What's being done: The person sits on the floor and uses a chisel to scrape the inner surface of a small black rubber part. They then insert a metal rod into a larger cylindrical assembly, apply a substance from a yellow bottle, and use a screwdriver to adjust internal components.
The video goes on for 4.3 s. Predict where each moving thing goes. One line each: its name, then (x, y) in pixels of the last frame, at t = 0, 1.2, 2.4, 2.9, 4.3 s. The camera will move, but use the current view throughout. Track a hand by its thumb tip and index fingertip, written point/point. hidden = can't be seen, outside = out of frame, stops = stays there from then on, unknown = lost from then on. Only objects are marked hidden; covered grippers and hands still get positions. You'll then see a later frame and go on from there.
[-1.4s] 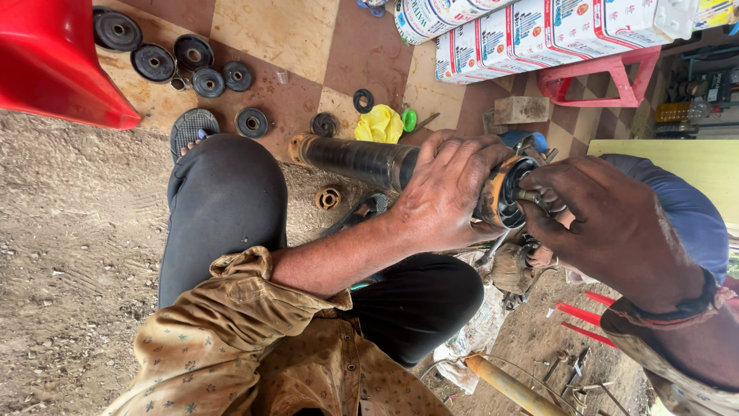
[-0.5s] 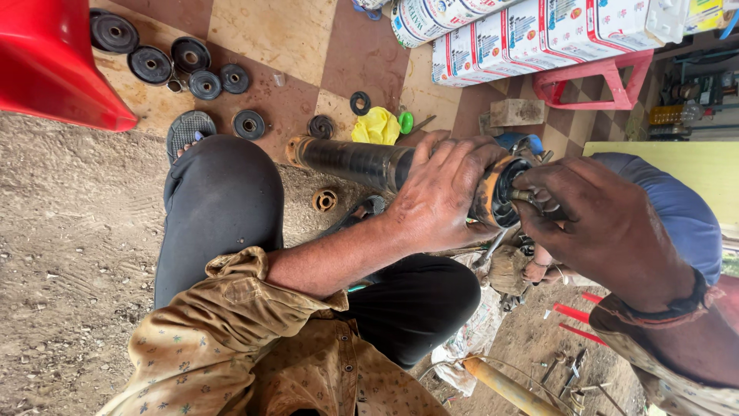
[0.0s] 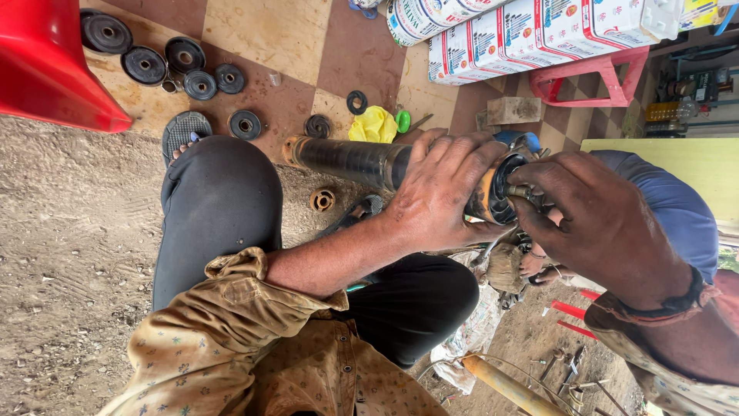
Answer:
black spiral-vaned diffuser: (503, 190) (504, 188) (507, 181) (504, 184) (510, 176)
left hand: (497, 232)/(502, 146) (498, 234)/(504, 144) (495, 223)/(506, 137) (493, 225)/(507, 142) (495, 226)/(497, 127)
right hand: (515, 209)/(519, 179) (517, 212)/(519, 182) (522, 200)/(526, 175) (523, 205)/(526, 177) (495, 218)/(533, 133)

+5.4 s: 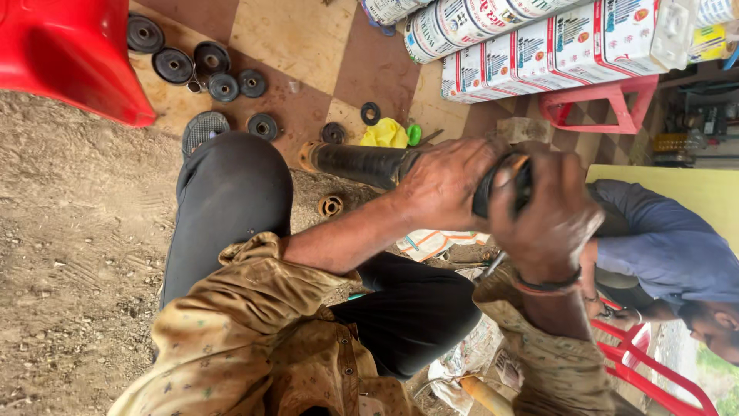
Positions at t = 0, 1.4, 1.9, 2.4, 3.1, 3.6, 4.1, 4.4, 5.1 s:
long black cylindrical pump assembly: (393, 168) (494, 177) (501, 169) (486, 171) (472, 170) (495, 170) (486, 200) (468, 195) (471, 193)
black spiral-vaned diffuser: (508, 185) hidden (334, 206) stops
dark flat impeller disc: hidden (508, 177) (486, 181) (474, 183) (476, 190) (505, 190) (476, 186) (468, 162) (476, 155)
thin metal blade: hidden hidden (408, 188) (408, 188) (408, 188) (429, 191) (458, 196) (411, 195) (456, 181)
left hand: (502, 216)/(504, 142) (480, 215)/(531, 136) (472, 224)/(503, 127) (471, 208)/(478, 122) (485, 190)/(469, 110) (497, 207)/(511, 114) (461, 230)/(484, 136) (453, 212)/(462, 117) (459, 204)/(475, 111)
right hand: (506, 170)/(528, 144) (344, 204)/(358, 192) (336, 206)/(357, 179) (396, 210)/(399, 218) (399, 193)/(400, 198) (399, 189)/(397, 195) (437, 190)/(434, 188) (391, 202)/(391, 200) (435, 198)/(428, 197)

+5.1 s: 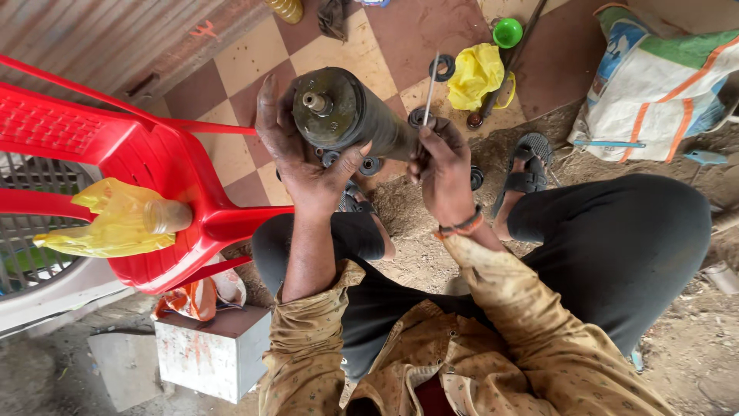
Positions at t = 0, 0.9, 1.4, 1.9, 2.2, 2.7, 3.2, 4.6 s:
long black cylindrical pump assembly: (379, 125) (394, 119) (390, 121) (393, 121) (402, 120) (412, 113) (412, 111) (399, 122)
dark flat impeller disc: (324, 105) (319, 104) (320, 107) (319, 108) (324, 107) (324, 104) (327, 108) (311, 115)
thin metal blade: (430, 98) (399, 100) (374, 112) (365, 125) (357, 127) (355, 94) (346, 99) (340, 110)
left hand: (368, 149)/(270, 91) (317, 105)/(301, 95) (320, 109)/(305, 99) (317, 109)/(305, 100) (322, 110)/(304, 96) (304, 117)/(306, 86) (306, 117)/(309, 85) (292, 121)/(292, 89)
right hand: (426, 133)/(424, 135) (402, 167)/(403, 155) (385, 186)/(384, 172) (374, 182)/(361, 170) (365, 186)/(357, 200) (360, 175)/(350, 185) (356, 180)/(348, 186) (358, 189)/(338, 191)

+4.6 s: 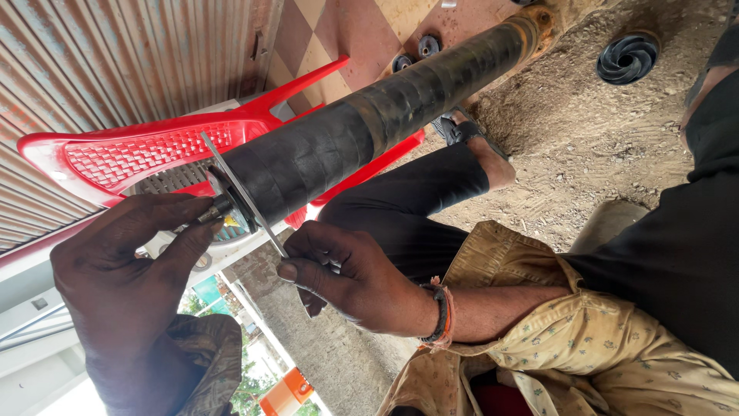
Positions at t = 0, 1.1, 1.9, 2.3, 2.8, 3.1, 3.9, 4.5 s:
long black cylindrical pump assembly: (369, 125) (360, 128) (361, 142) (359, 147) (363, 137) (363, 142) (353, 148) (343, 155)
dark flat impeller disc: (232, 201) (232, 202) (229, 208) (222, 214) (232, 198) (233, 201) (233, 200) (128, 256)
thin metal blade: (245, 196) (369, 73) (321, 121) (318, 125) (315, 123) (316, 124) (319, 123) (330, 123)
left hand: (210, 223)/(193, 197) (208, 228)/(188, 202) (221, 227)/(202, 206) (212, 235)/(192, 213) (221, 222)/(202, 195) (226, 223)/(209, 195) (227, 218)/(207, 194) (139, 276)/(98, 269)
right hand: (286, 275)/(283, 265) (357, 138)/(351, 147) (324, 205)/(329, 207) (321, 208)/(324, 207) (319, 204)/(326, 207) (320, 204)/(327, 206) (321, 201)/(330, 205) (334, 197)/(340, 199)

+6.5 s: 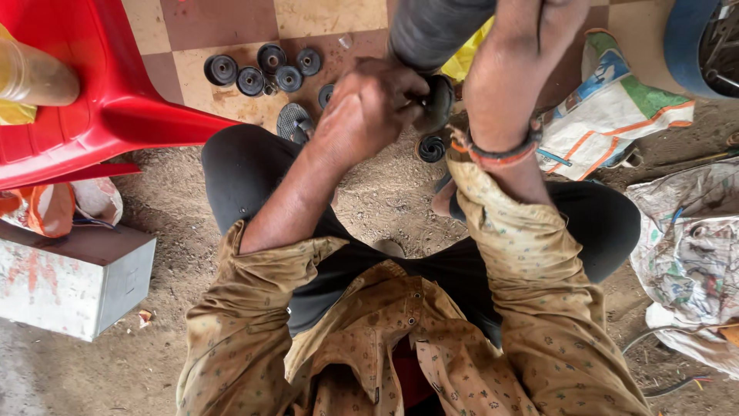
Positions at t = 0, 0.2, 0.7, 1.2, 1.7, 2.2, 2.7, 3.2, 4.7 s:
long black cylindrical pump assembly: (439, 29) (435, 41) (428, 56) (422, 67) (432, 64) (434, 60) (333, 134) (310, 164) (469, 50)
dark flat impeller disc: (434, 104) (509, 73) stops
black diffuser with metal centre ring: hidden hidden hidden (435, 44) (434, 56) (392, 105) (263, 196) (239, 235) (472, 42)
left hand: (414, 109)/(419, 90) (403, 88)/(402, 78) (447, 87)/(392, 18) (457, 95)/(377, 14) (458, 112)/(379, 0) (430, 130)/(396, 57) (361, 144)/(374, 118) (347, 137)/(356, 124) (485, 107)/outside
right hand: (519, 2)/outside (522, 13)/outside (553, 17)/(545, 10) (540, 116)/(546, 93) (475, 114)/(472, 123) (467, 102)/(477, 96) (521, 111)/(541, 115) (516, 112)/(537, 119) (545, 66)/(547, 57)

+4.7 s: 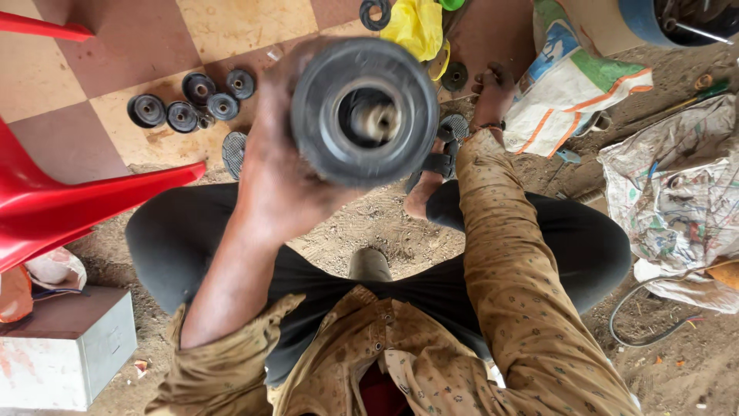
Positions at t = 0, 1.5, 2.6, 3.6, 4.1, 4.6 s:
long black cylindrical pump assembly: (364, 121) (301, 96) (321, 131) (305, 116) (307, 111) (317, 106)
black diffuser with metal centre ring: (365, 112) (298, 85) hidden hidden (365, 162) (365, 162)
black flat impeller disc: hidden hidden (322, 100) (314, 102) (316, 88) (272, 114)
left hand: (401, 171)/(324, 44) (360, 114)/(255, 21) (382, 165)/(272, 50) (377, 162)/(266, 44) (368, 152)/(267, 29) (371, 153)/(263, 31)
right hand: (489, 55)/(490, 45) (250, 168)/(246, 26) (407, 67)/(408, 53) (380, 96)/(385, 95) (331, 141)/(341, 87) (276, 117)/(280, 84)

